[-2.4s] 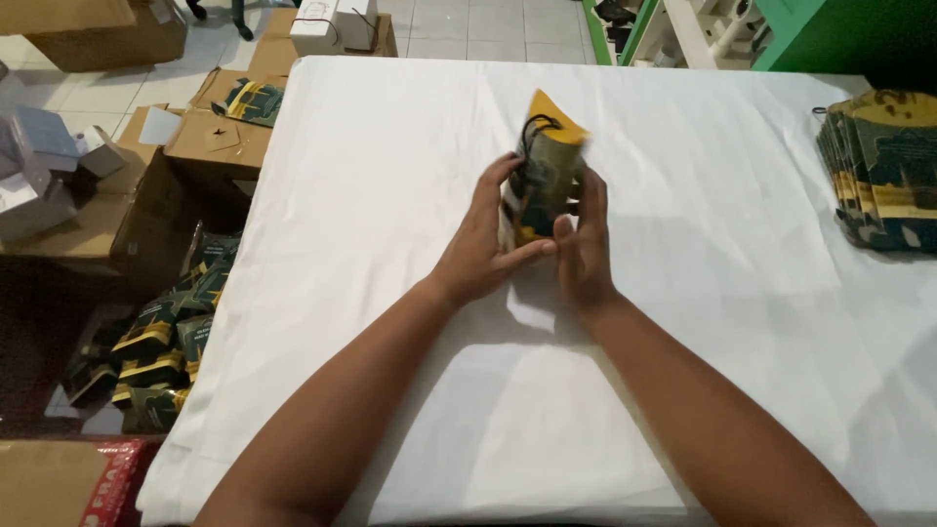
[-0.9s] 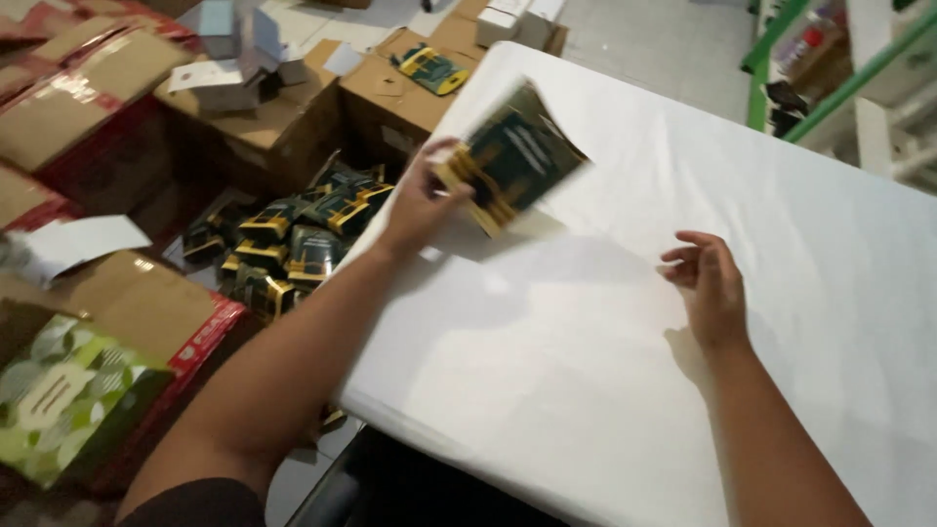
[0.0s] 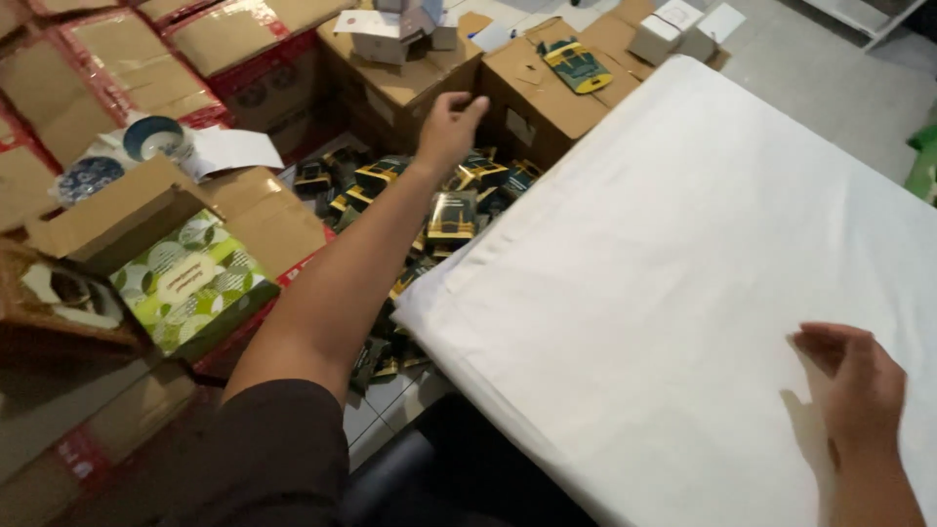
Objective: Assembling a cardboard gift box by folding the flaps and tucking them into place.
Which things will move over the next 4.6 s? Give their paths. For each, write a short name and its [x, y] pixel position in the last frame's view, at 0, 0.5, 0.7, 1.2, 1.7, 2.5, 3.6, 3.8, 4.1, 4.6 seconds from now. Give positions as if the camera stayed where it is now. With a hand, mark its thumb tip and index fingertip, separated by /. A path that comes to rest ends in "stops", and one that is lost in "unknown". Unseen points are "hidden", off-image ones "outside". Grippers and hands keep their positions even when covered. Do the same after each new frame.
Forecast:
left hand: [483, 100]/[469, 99] [796, 315]/[809, 275] [808, 330]/[808, 295] [813, 327]/[811, 297] [790, 317]/[792, 292] [814, 252]/[841, 240] [858, 281]/[853, 254] [879, 302]/[871, 259] [867, 323]/[880, 243] [869, 374]/[908, 243]
right hand: [847, 335]/[808, 332] outside/[891, 327] outside outside outside [892, 317]/outside outside/[907, 333] outside/[917, 328] [923, 333]/[918, 309] [887, 319]/outside

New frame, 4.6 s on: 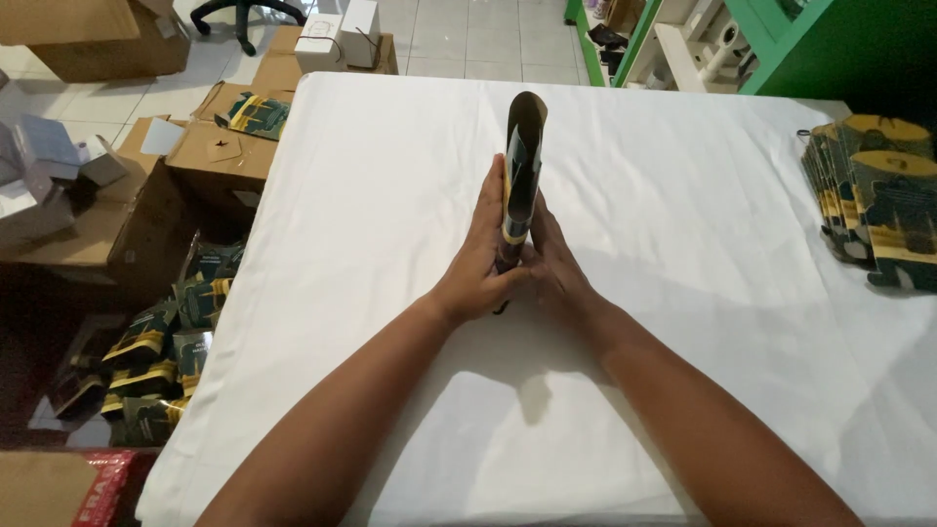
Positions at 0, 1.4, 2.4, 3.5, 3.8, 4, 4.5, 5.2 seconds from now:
green and yellow cardboard gift box: [520, 183] [540, 214] [535, 218] [546, 208] [546, 205] [549, 208] [550, 209] [564, 190]
left hand: [548, 271]/[503, 161] [517, 244]/[511, 211] [492, 216]/[508, 205] [535, 263]/[532, 225] [530, 272]/[547, 241] [528, 275]/[543, 251] [526, 271]/[539, 247] [538, 250]/[543, 223]
right hand: [509, 238]/[521, 160] [569, 232]/[558, 207] [587, 220]/[578, 210] [565, 262]/[576, 238] [569, 257]/[552, 223] [562, 249]/[550, 240] [562, 263]/[574, 241] [571, 212]/[568, 198]

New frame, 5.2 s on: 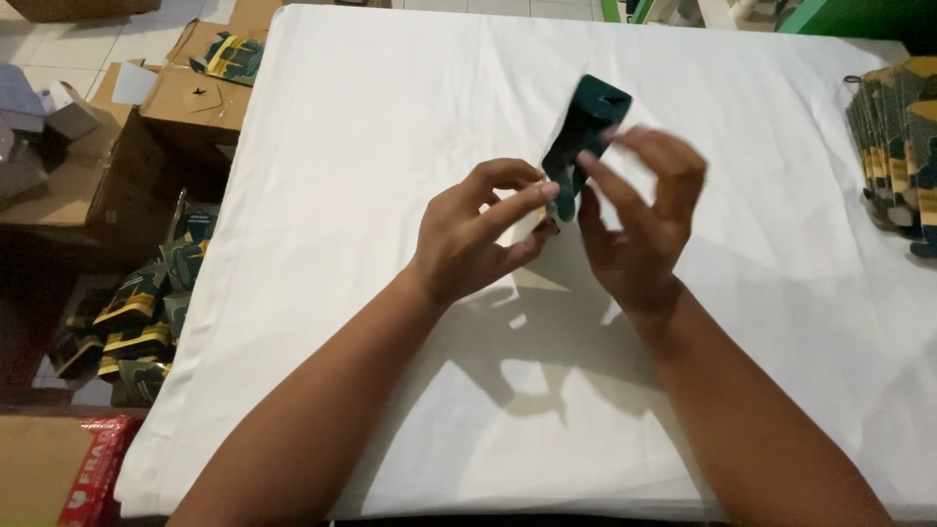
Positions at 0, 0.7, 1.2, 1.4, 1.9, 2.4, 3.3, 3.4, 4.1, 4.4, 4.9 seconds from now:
green and yellow cardboard gift box: [580, 149] [551, 154] [551, 150] [547, 151] [547, 157] [556, 146] [559, 170] [563, 175] [565, 177] [565, 176] [555, 186]
left hand: [544, 217]/[551, 188] [557, 235]/[566, 203] [544, 229]/[551, 209] [545, 231]/[545, 205] [560, 235]/[528, 193] [511, 179]/[522, 184] [535, 198]/[549, 179] [537, 202]/[548, 177] [538, 211]/[550, 178] [538, 211]/[550, 176] [505, 186]/[529, 164]
right hand: [585, 175]/[582, 158] [584, 214]/[588, 206] [568, 207]/[545, 195] [569, 207]/[578, 196] [548, 256]/[558, 219] [534, 198]/[561, 163] [577, 194]/[587, 194] [574, 187]/[583, 192] [577, 195]/[583, 207] [574, 199]/[582, 206] [619, 213]/[573, 173]

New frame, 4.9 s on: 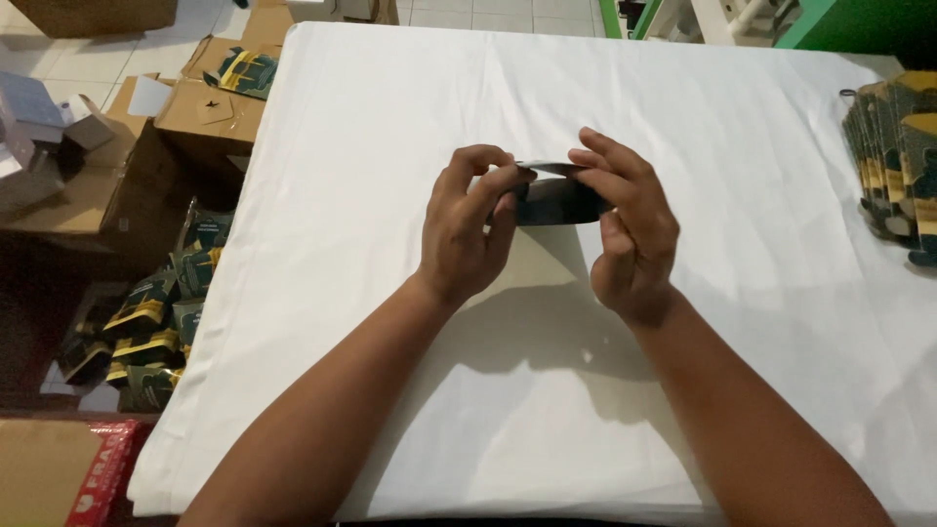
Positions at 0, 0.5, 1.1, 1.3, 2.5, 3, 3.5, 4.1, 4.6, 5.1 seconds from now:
green and yellow cardboard gift box: [556, 195] [540, 181] [542, 194] [537, 189] [544, 169] [543, 164] [536, 186] [563, 222] [558, 220] [554, 210]
left hand: [508, 194]/[532, 174] [486, 184]/[520, 140] [543, 220]/[540, 198] [546, 223]/[542, 204] [517, 194]/[501, 150] [514, 194]/[489, 155] [570, 274]/[532, 161] [563, 296]/[586, 256] [560, 292]/[580, 252] [568, 265]/[556, 220]
right hand: [618, 220]/[574, 182] [590, 186]/[582, 168] [564, 192]/[573, 178] [561, 195]/[562, 181] [576, 193]/[590, 164] [578, 196]/[615, 151] [594, 281]/[563, 195] [622, 202]/[617, 174] [622, 194]/[616, 176] [572, 208]/[579, 162]

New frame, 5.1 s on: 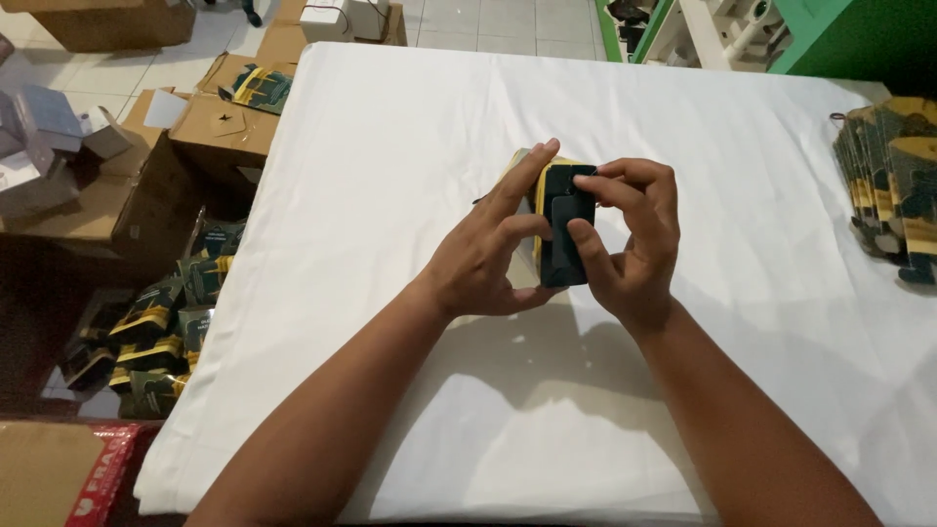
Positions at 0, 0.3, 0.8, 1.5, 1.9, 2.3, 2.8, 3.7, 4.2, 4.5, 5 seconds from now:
green and yellow cardboard gift box: [556, 222] [557, 223] [561, 221] [557, 222] [531, 187] [546, 177] [548, 183] [556, 200] [561, 207] [538, 150] [601, 128]
left hand: [569, 276]/[558, 232] [567, 279]/[557, 231] [565, 275]/[545, 227] [568, 280]/[557, 234] [566, 255]/[519, 199] [512, 201]/[502, 135] [510, 203]/[514, 152] [533, 221]/[552, 214] [541, 226]/[535, 215] [500, 184]/[480, 145] [539, 213]/[477, 132]
right hand: [574, 221]/[581, 177] [561, 229]/[585, 186] [573, 207]/[604, 183] [581, 203]/[603, 183] [524, 255]/[591, 169] [575, 207]/[618, 148] [575, 213]/[622, 157] [574, 231]/[558, 220] [576, 232]/[594, 219] [552, 271]/[571, 238] [627, 175]/[632, 170]

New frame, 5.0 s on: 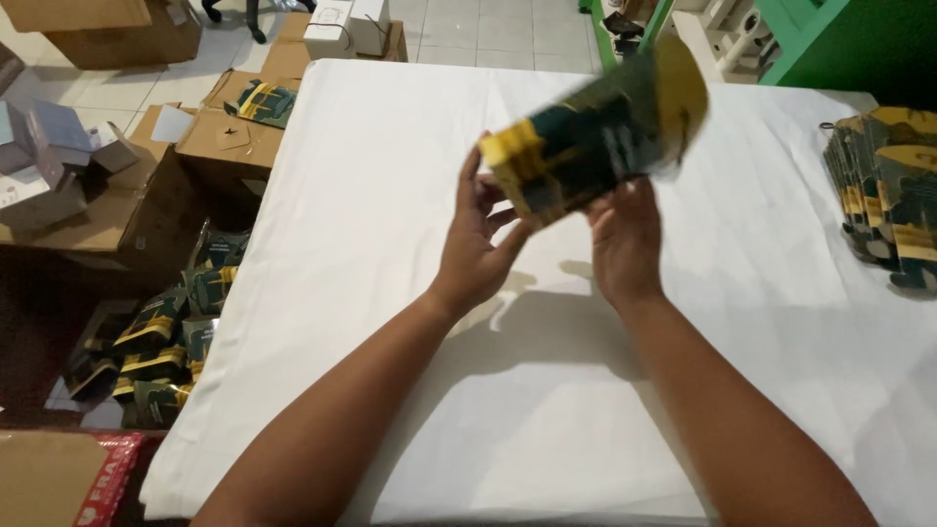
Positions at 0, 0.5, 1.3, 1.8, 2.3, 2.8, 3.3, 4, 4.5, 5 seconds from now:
green and yellow cardboard gift box: [593, 139] [539, 201] [536, 216] [538, 219] [526, 222] [533, 227] [534, 227] [537, 227] [527, 197] [543, 225]
left hand: [534, 221]/[474, 144] [554, 269]/[502, 145] [540, 269]/[501, 179] [543, 272]/[499, 181] [555, 268]/[479, 154] [512, 223]/[517, 197] [517, 221]/[515, 207] [514, 221]/[495, 198] [534, 261]/[513, 174] [533, 253]/[544, 199]
right hand: [619, 184]/[624, 179] [553, 250]/[559, 195] [563, 194]/[572, 179] [553, 148]/[570, 140] [566, 216]/[563, 185] [562, 229]/[561, 198] [565, 227]/[558, 202] [572, 225]/[593, 190] [542, 276]/[560, 202] [534, 252]/[547, 202]

